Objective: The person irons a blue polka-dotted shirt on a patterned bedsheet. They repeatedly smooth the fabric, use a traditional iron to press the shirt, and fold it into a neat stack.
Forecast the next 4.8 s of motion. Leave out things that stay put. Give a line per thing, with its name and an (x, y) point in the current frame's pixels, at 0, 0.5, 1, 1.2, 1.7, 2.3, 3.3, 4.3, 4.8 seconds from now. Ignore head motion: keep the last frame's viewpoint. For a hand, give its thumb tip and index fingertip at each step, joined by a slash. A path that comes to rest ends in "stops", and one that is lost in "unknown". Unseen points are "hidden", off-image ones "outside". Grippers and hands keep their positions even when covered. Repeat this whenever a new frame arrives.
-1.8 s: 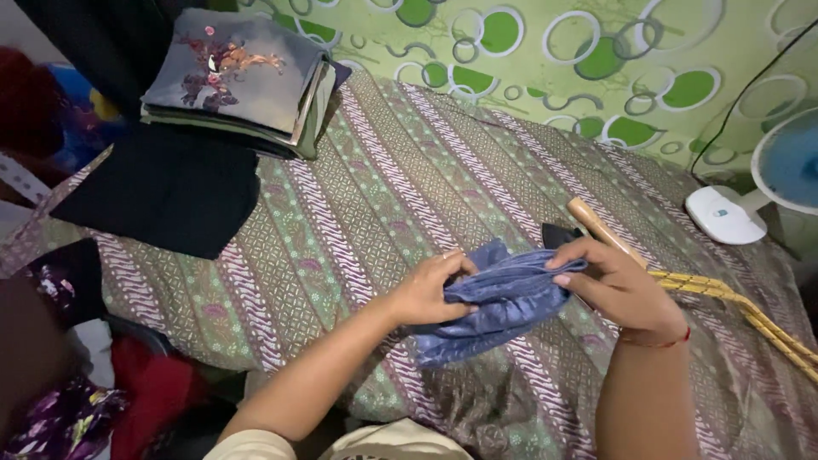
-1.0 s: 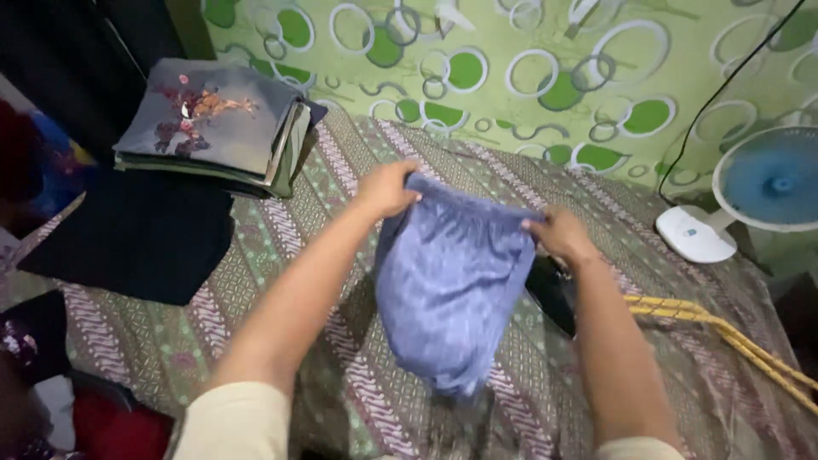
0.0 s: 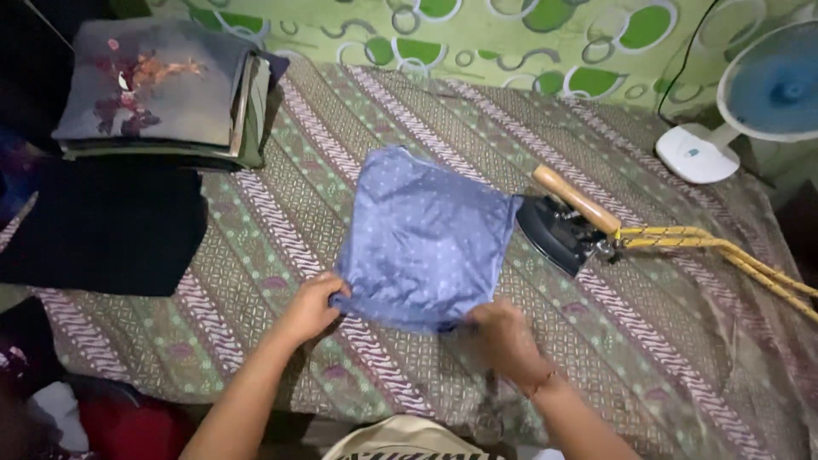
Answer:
blue polka-dotted garment: (424, 243) (409, 271) (418, 269) (412, 272) (401, 279) stops
black iron with wooden handle: (569, 226) (569, 226) (569, 226) (569, 226) (567, 249) (482, 277) (388, 297) (382, 224) (356, 277)
left hand: (329, 310)/(345, 298) (437, 400)/(444, 366) (438, 411)/(449, 388) (446, 385)/(445, 356) (400, 352)/(382, 312) (376, 348)/(351, 316) (333, 335)/(317, 322) (321, 324)/(312, 329) (313, 342)/(291, 329)
right hand: (454, 321)/(470, 336) (514, 244)/(516, 244) (530, 242)/(531, 247) (532, 233)/(545, 219) (583, 228)/(593, 226) (515, 270)/(522, 250) (409, 280)/(410, 276) (397, 197)/(397, 193) (375, 249)/(375, 249)

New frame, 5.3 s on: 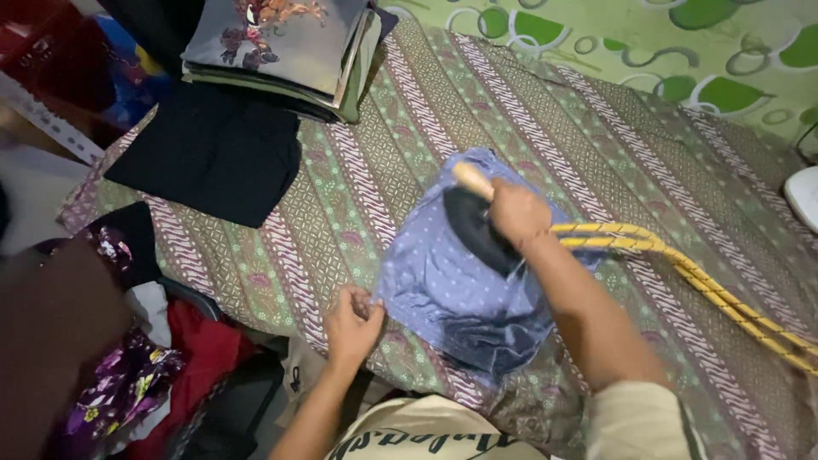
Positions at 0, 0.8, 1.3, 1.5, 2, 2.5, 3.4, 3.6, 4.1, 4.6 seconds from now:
black iron with wooden handle: (486, 221) (469, 293) (461, 281) (468, 241) (476, 212) (497, 306) (504, 193) (492, 179) (482, 239) (533, 292)
right hand: (501, 199)/(499, 198) (479, 278)/(473, 270) (468, 261)/(459, 251) (476, 219)/(473, 211) (483, 193)/(482, 182) (506, 296)/(490, 287) (517, 170)/(515, 168) (501, 150)/(500, 151) (482, 224)/(479, 209) (511, 265)/(517, 250)

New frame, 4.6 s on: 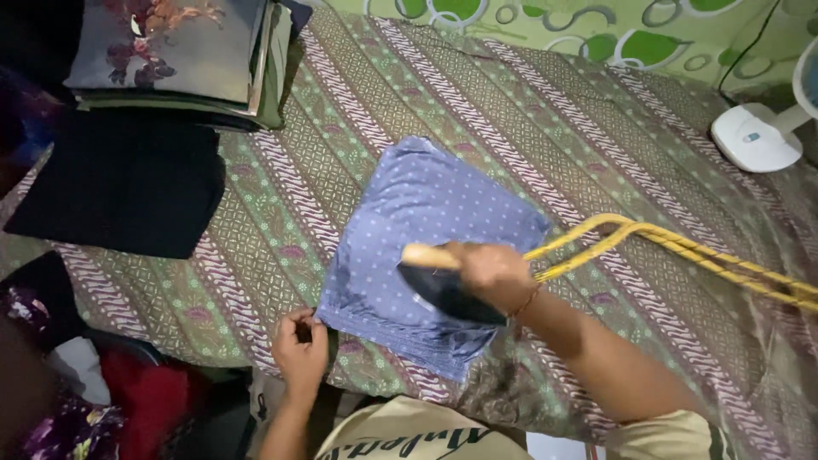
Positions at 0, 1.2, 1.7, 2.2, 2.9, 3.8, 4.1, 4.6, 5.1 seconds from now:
blue polka-dotted garment: (426, 253) (435, 254) (442, 260) (427, 287) (492, 108) (456, 270) (460, 260) (455, 248) (450, 247)
black iron with wooden handle: (454, 284) (600, 228) (600, 228) (600, 228) (600, 228) (600, 228) (600, 228) (600, 228) (587, 223)
left hand: (314, 324)/(308, 316) (328, 320)/(341, 299) (345, 288)/(327, 295) (347, 241)/(365, 263) (437, 15)/(422, 13) (369, 342)/(392, 333) (401, 264)/(403, 248) (437, 270)/(427, 230) (374, 262)/(361, 241)
right hand: (440, 256)/(445, 240) (461, 358)/(449, 344) (506, 350)/(483, 325) (517, 342)/(509, 315) (579, 38)/(596, 27) (527, 380)/(521, 351) (542, 281)/(528, 270) (481, 270)/(506, 241) (590, 193)/(607, 187)

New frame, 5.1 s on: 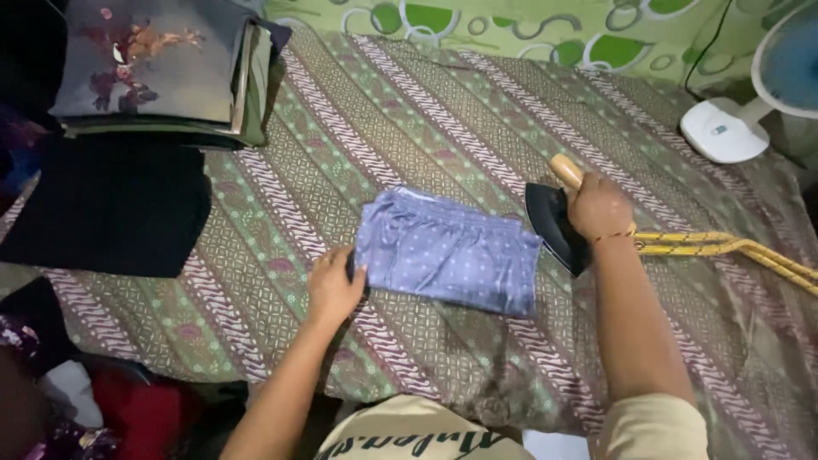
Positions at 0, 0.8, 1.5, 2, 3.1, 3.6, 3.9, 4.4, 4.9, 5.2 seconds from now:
blue polka-dotted garment: (447, 253) (447, 253) (447, 253) (447, 253) (443, 252) (445, 252) (442, 254) (449, 242) (436, 287) (429, 272)
black iron with wooden handle: (571, 220) (573, 291) (391, 262) (445, 285) (615, 282) (633, 292) stops
left hand: (367, 269)/(352, 249) (354, 281)/(350, 280) (326, 272)/(319, 273) (355, 288)/(344, 279) (377, 233)/(352, 225) (387, 237)/(373, 220) (360, 283)/(354, 245) (352, 262)/(354, 252) (343, 220)/(344, 208) (360, 215)/(349, 207)
right hand: (574, 191)/(590, 185) (604, 281)/(616, 264) (406, 228)/(407, 228) (463, 252)/(460, 250) (614, 257)/(625, 243) (521, 305)/(528, 304) (518, 316)/(527, 293) (557, 293)/(556, 280) (545, 253)/(550, 235) (505, 256)/(515, 235)

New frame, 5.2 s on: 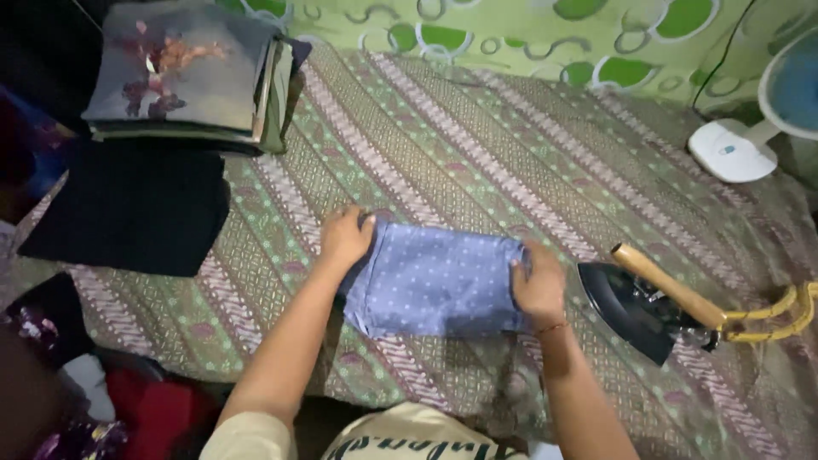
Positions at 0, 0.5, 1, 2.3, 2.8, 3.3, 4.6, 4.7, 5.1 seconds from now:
black iron with wooden handle: (647, 304) (647, 304) (647, 304) (386, 269) (388, 274) (457, 309) (498, 270) (502, 263) (565, 252)
left hand: (372, 222)/(361, 214) (353, 213)/(347, 215) (348, 285)/(331, 272) (341, 318)/(322, 287) (331, 307)/(318, 291) (325, 300)/(325, 297) (331, 297)/(323, 288) (331, 292)/(321, 284) (333, 242)/(328, 231)
right hand: (516, 267)/(525, 246) (499, 284)/(516, 260) (551, 283)/(577, 255) (380, 238)/(379, 225) (371, 244)/(372, 236) (452, 285)/(438, 273) (494, 235)/(495, 225) (503, 224)/(502, 214) (571, 211)/(572, 206)

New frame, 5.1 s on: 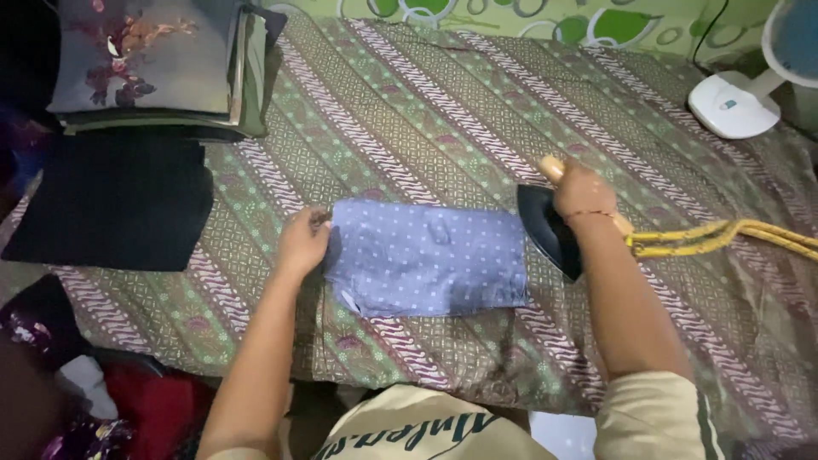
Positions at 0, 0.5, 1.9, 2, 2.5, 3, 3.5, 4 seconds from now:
blue polka-dotted garment: (427, 258) (424, 254) (432, 250) (432, 250) (435, 251) (433, 260) (440, 257) (440, 274)
black iron with wooden handle: (564, 222) (622, 235) stops
left hand: (328, 228)/(323, 217) (350, 206)/(348, 203) (344, 315)/(332, 276) (345, 310)/(329, 285) (361, 291)/(338, 283) (362, 289)/(342, 268) (376, 280)/(340, 250) (353, 279)/(343, 251)
right hand: (569, 181)/(569, 176) (514, 211)/(509, 199) (554, 291)/(549, 269) (558, 280)/(558, 274) (532, 256)/(541, 245) (493, 239)/(515, 235) (505, 236)/(516, 222) (498, 244)/(497, 229)

